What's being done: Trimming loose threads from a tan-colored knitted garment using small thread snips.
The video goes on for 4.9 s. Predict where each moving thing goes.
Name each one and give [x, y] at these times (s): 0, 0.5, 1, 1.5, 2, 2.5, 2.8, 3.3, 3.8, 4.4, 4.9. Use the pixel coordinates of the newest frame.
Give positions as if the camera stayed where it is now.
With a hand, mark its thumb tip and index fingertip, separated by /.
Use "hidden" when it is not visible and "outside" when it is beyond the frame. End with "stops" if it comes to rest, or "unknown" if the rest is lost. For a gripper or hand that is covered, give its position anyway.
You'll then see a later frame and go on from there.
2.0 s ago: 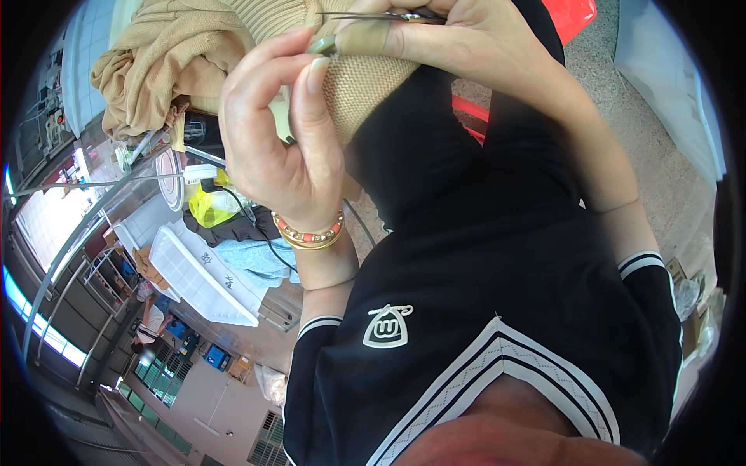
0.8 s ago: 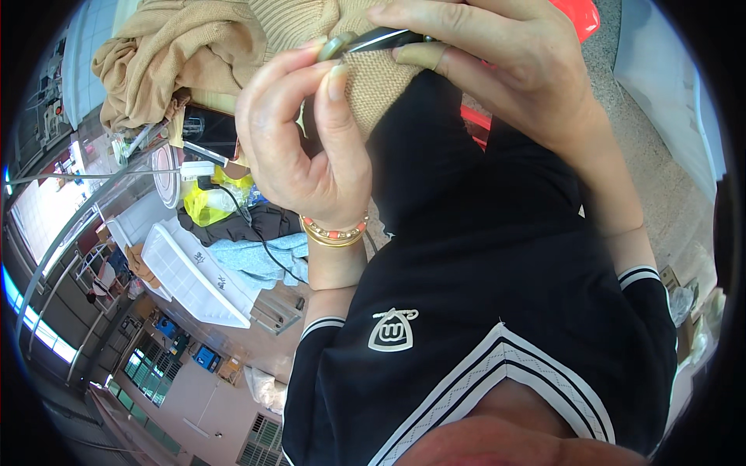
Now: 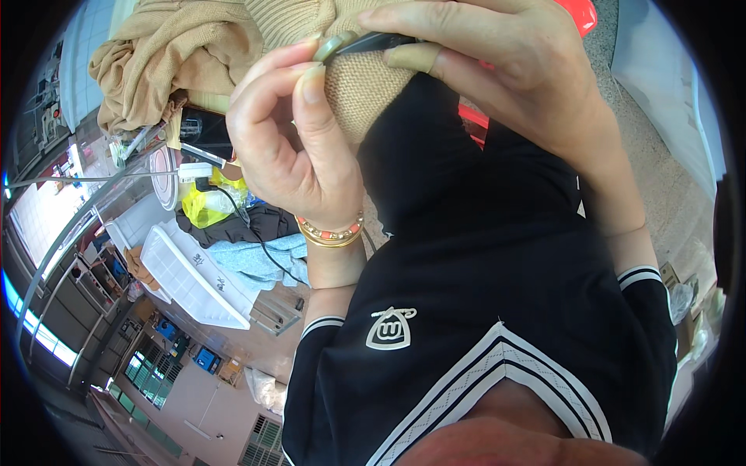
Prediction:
small metal thread snips: [389, 41] [389, 42] [478, 20] [479, 73] [406, 91] [397, 103] [395, 89] [442, 86] [415, 58] [440, 35] [408, 68]
tan knitted cardigan: [344, 64] [352, 57] [359, 90] [310, 12] outside outside outside [343, 81] [331, 64] [345, 55] [331, 42]
left hand: [316, 70]/[296, 59] [335, 68]/[315, 61] [266, 146]/[261, 125] [379, 124]/[332, 95] [369, 108]/[336, 70] [347, 106]/[326, 84] [312, 101]/[306, 95] [348, 106]/[310, 83] [327, 95]/[319, 83] [317, 79]/[300, 75] [292, 85]/[276, 77]
right hand: [420, 56]/[389, 14] [427, 47]/[392, 15] [452, 38]/outside [438, 93]/[387, 25] [393, 112]/[355, 56] [389, 111]/[355, 62] [389, 93]/[342, 53] [395, 97]/[349, 56] [385, 70]/[344, 48] [393, 58]/[378, 3] [420, 94]/[386, 24]

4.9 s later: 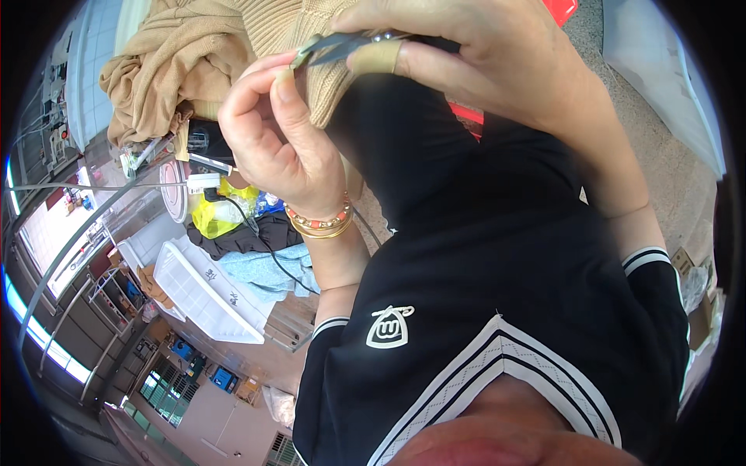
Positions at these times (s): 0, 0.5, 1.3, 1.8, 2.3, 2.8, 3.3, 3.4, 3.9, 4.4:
small metal thread snips: [368, 41] [365, 41] [404, 45] outside [447, 52] [349, 119] stops
tan knitted cardigan: [305, 33] [300, 29] [318, 37] [317, 47] [350, 87] [314, 118] stops
left hand: [279, 76]/[265, 70] [285, 70]/[271, 65] [284, 102]/[263, 78] [258, 113]/[249, 106] [277, 142]/[295, 115] [297, 140]/[310, 119] [290, 143]/[307, 124] stops
right hand: [383, 61]/[344, 8] [384, 53]/[350, 12] [411, 69]/[377, 18] [427, 25]/outside [436, 107]/[392, 54] [375, 135]/[323, 101] [376, 141]/[329, 102] stops

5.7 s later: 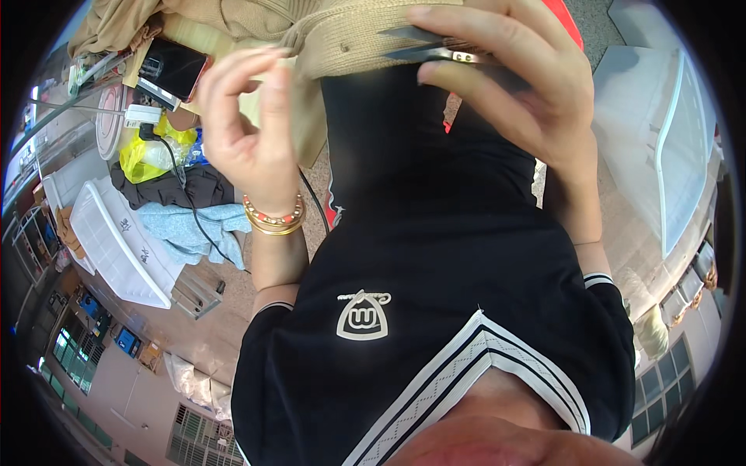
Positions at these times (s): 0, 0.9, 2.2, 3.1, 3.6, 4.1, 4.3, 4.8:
small metal thread snips: [445, 49] [400, 46] [388, 48] [501, 66] [407, 37] [373, 39] [361, 42] [519, 29]
tan knitted cardigan: [356, 33] [341, 30] [351, 29] [369, 21] [346, 17] [324, 24] [323, 23] [371, 17]
left hand: [280, 63]/[267, 51] [347, 68]/[324, 43] [341, 71]/[322, 41] [259, 70]/[255, 53] [329, 71]/[311, 56] [339, 70]/[333, 59] [338, 67]/[328, 52] [268, 85]/[260, 78]
right hand: [437, 84]/[429, 11] [425, 75]/[392, 21] [420, 73]/[400, 26] [459, 83]/[467, 13] [429, 72]/[422, 19] [422, 48]/[425, 35] [416, 43]/[411, 24] [485, 45]/outside

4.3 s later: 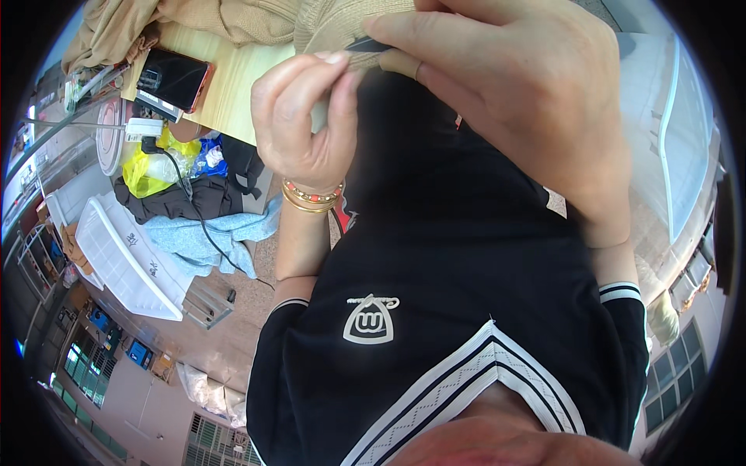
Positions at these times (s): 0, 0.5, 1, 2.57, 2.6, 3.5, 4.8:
small metal thread snips: [380, 44] [534, 28] [518, 23] [498, 35] [499, 34] [505, 20] [401, 45]
tan knitted cardigan: [336, 26] [360, 24] [359, 28] [346, 3] [346, 3] [346, 24] [348, 38]
left hand: [349, 70]/[341, 55] [276, 92]/[268, 86] [336, 103]/[313, 100] [277, 103]/[274, 85] [277, 103]/[274, 86] [284, 103]/[283, 85] [301, 109]/[288, 99]
right hand: [437, 45]/[431, 25] [501, 45]/outside [490, 51]/outside [481, 45]/[480, 8] [482, 45]/[481, 7] [509, 46]/[508, 22] [439, 74]/[420, 23]

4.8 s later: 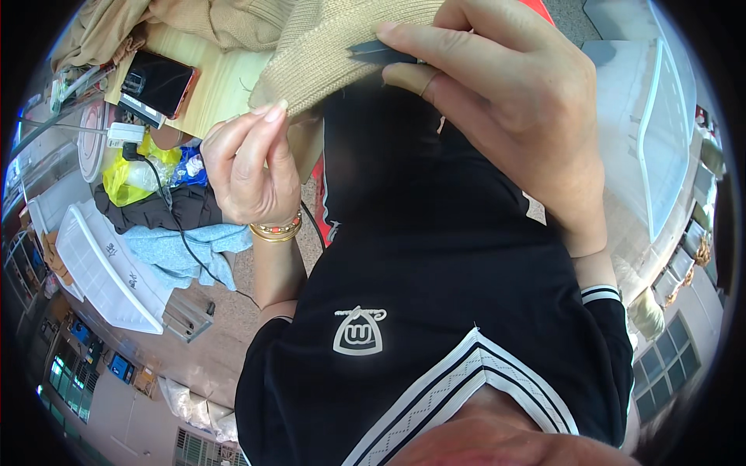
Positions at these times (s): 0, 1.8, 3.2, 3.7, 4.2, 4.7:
small metal thread snips: [394, 54] [553, 79] [546, 81] [543, 72] [545, 85] [555, 81]
tan knitted cardigan: [163, 21] [163, 21] [163, 21] [198, 10] outside outside
right hand: [430, 83]/[415, 32] [537, 73]/[535, 56] [547, 91]/[548, 76] [523, 73]/[522, 55] [521, 81]/[521, 66] [533, 76]/[530, 62]

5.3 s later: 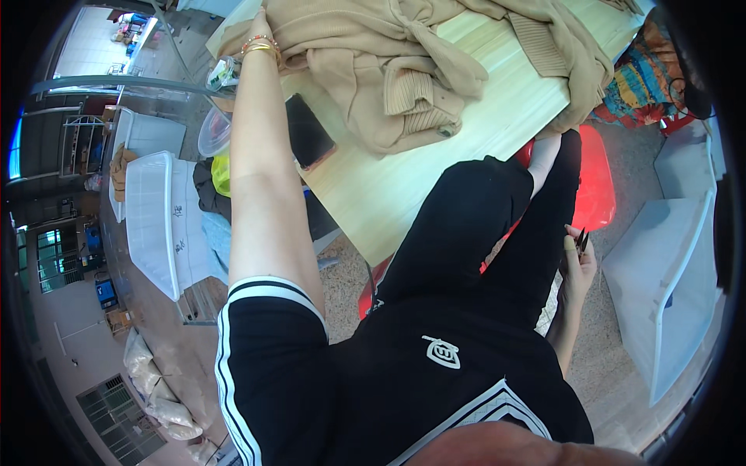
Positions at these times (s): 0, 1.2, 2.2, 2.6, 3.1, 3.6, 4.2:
small metal thread snips: [582, 242] [602, 251] [596, 235] [590, 225] [582, 220] [595, 234] [651, 262]
tan knitted cardigan: [379, 70] [371, 56] [380, 92] [438, 87] [407, 83] [407, 76] [646, 247]
left hand: [264, 6]/[261, 23] outside [307, 42]/[290, 47] [417, 103]/[405, 82] [384, 26]/[398, 21] [394, 6]/[387, 5] [664, 121]/[651, 109]
right hand: [567, 239]/[568, 228] [595, 242]/[588, 234] [589, 226]/[577, 214] [582, 216]/[568, 205] [573, 214]/[558, 202] [589, 228]/[575, 214] [635, 237]/[650, 208]

